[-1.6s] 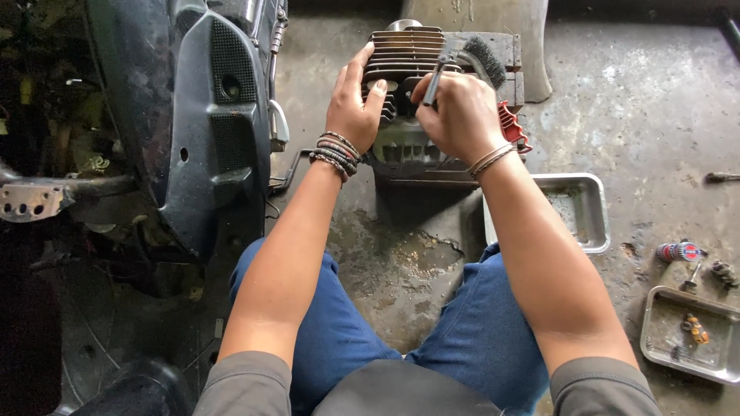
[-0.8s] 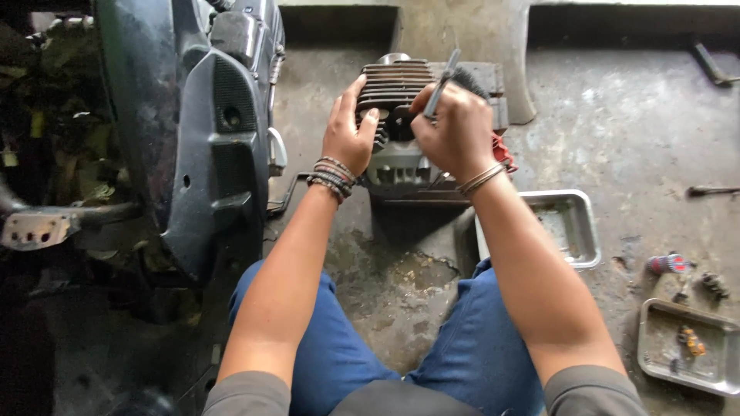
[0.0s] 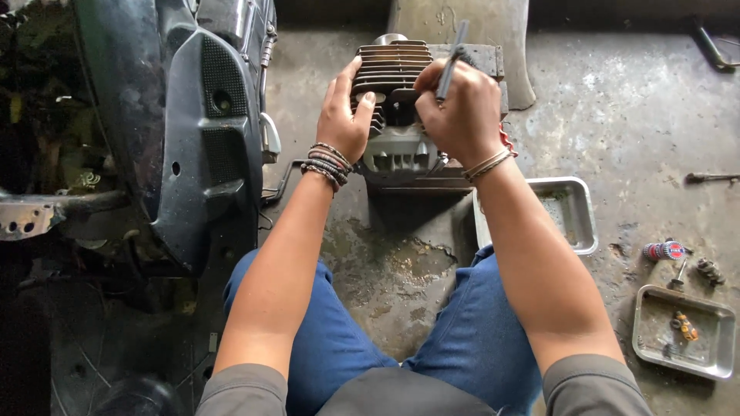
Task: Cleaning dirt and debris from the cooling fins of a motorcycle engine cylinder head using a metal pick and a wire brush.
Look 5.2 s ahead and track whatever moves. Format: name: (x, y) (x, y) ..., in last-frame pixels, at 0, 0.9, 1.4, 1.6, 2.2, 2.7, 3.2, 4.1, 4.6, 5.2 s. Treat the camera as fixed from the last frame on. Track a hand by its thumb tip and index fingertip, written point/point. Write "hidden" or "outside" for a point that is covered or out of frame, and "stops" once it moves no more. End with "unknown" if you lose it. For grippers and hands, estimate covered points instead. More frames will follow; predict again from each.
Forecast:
T-handle metal pick: (447, 72) (461, 67) (458, 59) (454, 54) (452, 61) (438, 72) (432, 71) (436, 72) (422, 87) (428, 83)
right hand: (432, 92)/(422, 92) (448, 80)/(433, 79) (446, 78)/(431, 79) (447, 70)/(432, 66) (438, 74)/(427, 74) (432, 90)/(417, 85) (423, 90)/(413, 87) (423, 96)/(412, 95) (412, 112)/(406, 107) (417, 108)/(408, 101)

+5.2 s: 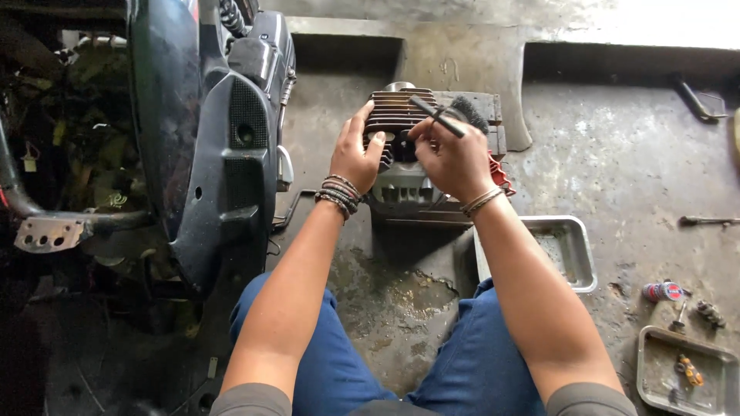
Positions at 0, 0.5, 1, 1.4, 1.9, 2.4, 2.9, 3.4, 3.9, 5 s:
T-handle metal pick: (432, 120) (439, 116) (443, 114) (434, 118) (459, 110) (461, 99) (473, 94) (472, 94) (463, 97) (427, 100)
left hand: (382, 134)/(373, 101) (383, 131)/(374, 96) (382, 132)/(373, 98) (356, 116)/(372, 100) (363, 122)/(369, 103) (363, 123)/(369, 103) (363, 124)/(368, 104) (363, 124)/(368, 104) (363, 122)/(369, 101) (353, 116)/(366, 105)
right hand: (421, 142)/(414, 136) (420, 137)/(413, 132) (422, 132)/(411, 128) (417, 144)/(410, 139) (433, 113)/(426, 110) (432, 106)/(430, 100) (450, 99)/(445, 93) (449, 98)/(445, 92) (444, 100)/(437, 92) (404, 103)/(399, 96)

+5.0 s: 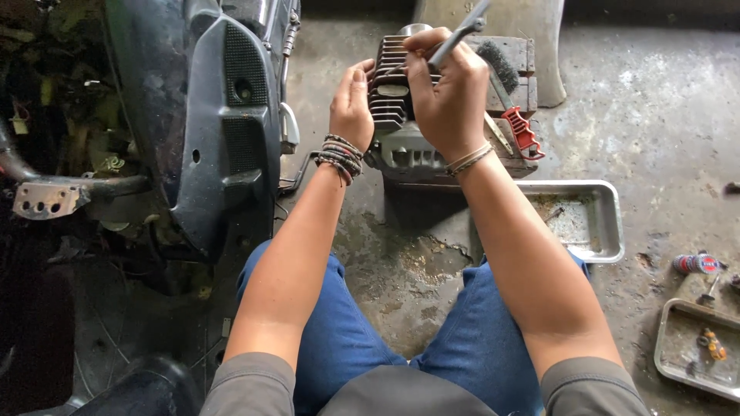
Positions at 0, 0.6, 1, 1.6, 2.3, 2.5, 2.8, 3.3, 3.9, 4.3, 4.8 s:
T-handle metal pick: (439, 53) (431, 54) (424, 48) (436, 46) (441, 29) (430, 32) (430, 37) (443, 32) (444, 34) stops

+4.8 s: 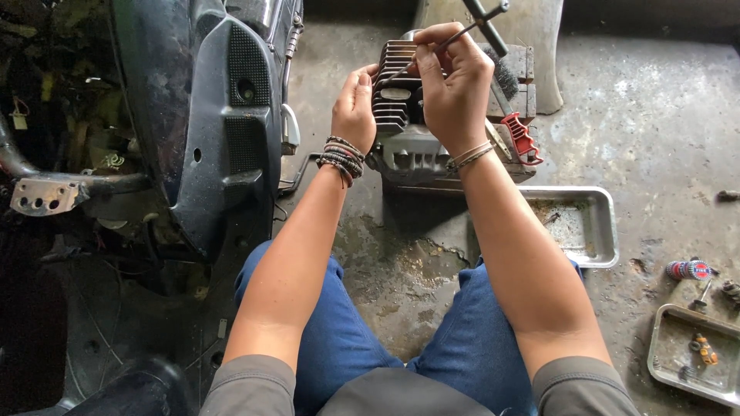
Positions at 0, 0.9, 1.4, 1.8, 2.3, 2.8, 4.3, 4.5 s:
T-handle metal pick: (451, 40) (444, 40) (439, 36) (437, 39) (436, 36) (444, 42) (512, 48) (494, 83)
right hand: (419, 51)/(415, 42) (415, 53)/(410, 45) (414, 53)/(407, 46) (410, 54)/(403, 45) (412, 51)/(405, 46) (423, 44)/(421, 35) (482, 47)/(480, 38) (464, 74)/(458, 67)

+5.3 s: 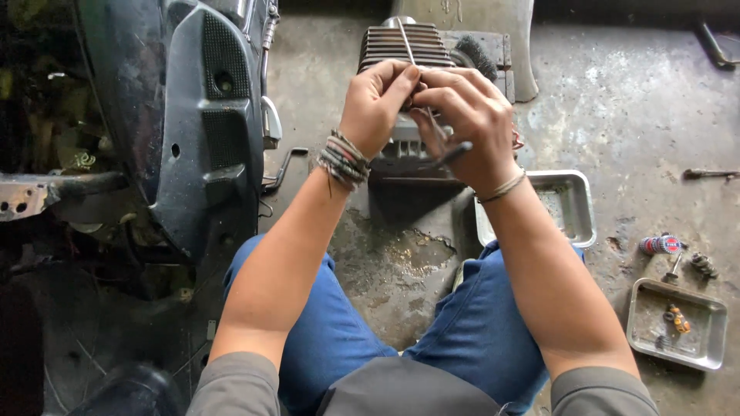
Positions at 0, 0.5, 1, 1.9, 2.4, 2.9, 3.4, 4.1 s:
T-handle metal pick: (423, 102) (403, 95) (407, 83) (383, 88) (390, 94) (362, 77) (362, 74) (381, 91)
red-handled wire brush: (488, 76) (488, 76) (488, 76) (488, 76) (480, 89) (500, 36) (461, 17) (487, 1)
left hand: (412, 76)/(425, 78) (402, 57)/(408, 63) (404, 66)/(413, 63) (397, 57)/(408, 74) (395, 95)/(421, 85) (372, 77)/(386, 63) (363, 71)/(383, 65) (384, 77)/(407, 73)
right hand: (412, 110)/(415, 100) (422, 107)/(429, 80) (409, 118)/(411, 97) (481, 57)/(485, 53) (491, 127)/(497, 123) (506, 76)/(503, 83) (471, 65)/(475, 71) (480, 58)/(482, 61)

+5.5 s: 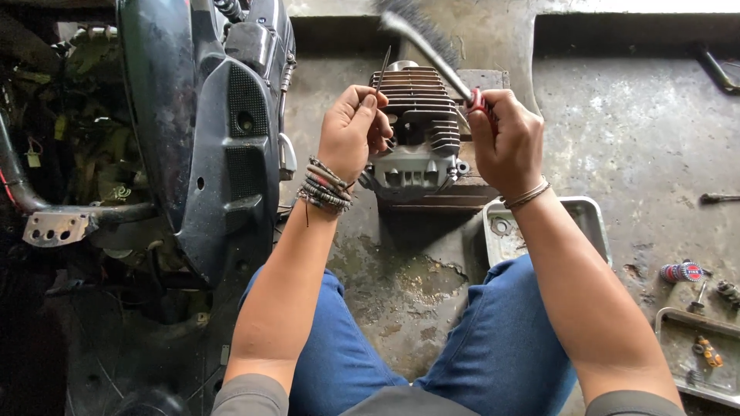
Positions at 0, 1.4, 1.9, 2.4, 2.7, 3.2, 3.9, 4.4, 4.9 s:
T-handle metal pick: (368, 116) (347, 107) (355, 111) (359, 116) (362, 117) (361, 121) (356, 126) (364, 122) (367, 123)
red-handled wire brush: (451, 76) (433, 69) (441, 62) (446, 62) (424, 76) (425, 71) (412, 88) (437, 73) (452, 71)
left hand: (370, 95)/(382, 100) (353, 95)/(354, 93) (358, 94)/(366, 99) (364, 101)/(374, 103) (366, 104)/(376, 105) (366, 108)/(375, 109) (364, 112)/(369, 111) (370, 112)/(376, 112) (374, 111)/(378, 112)
right hand: (473, 107)/(474, 105) (449, 101)/(457, 104) (461, 94)/(464, 99) (463, 95)/(464, 97) (453, 112)/(446, 118) (452, 109)/(452, 114) (431, 107)/(441, 110) (453, 93)/(456, 98) (464, 91)/(472, 92)

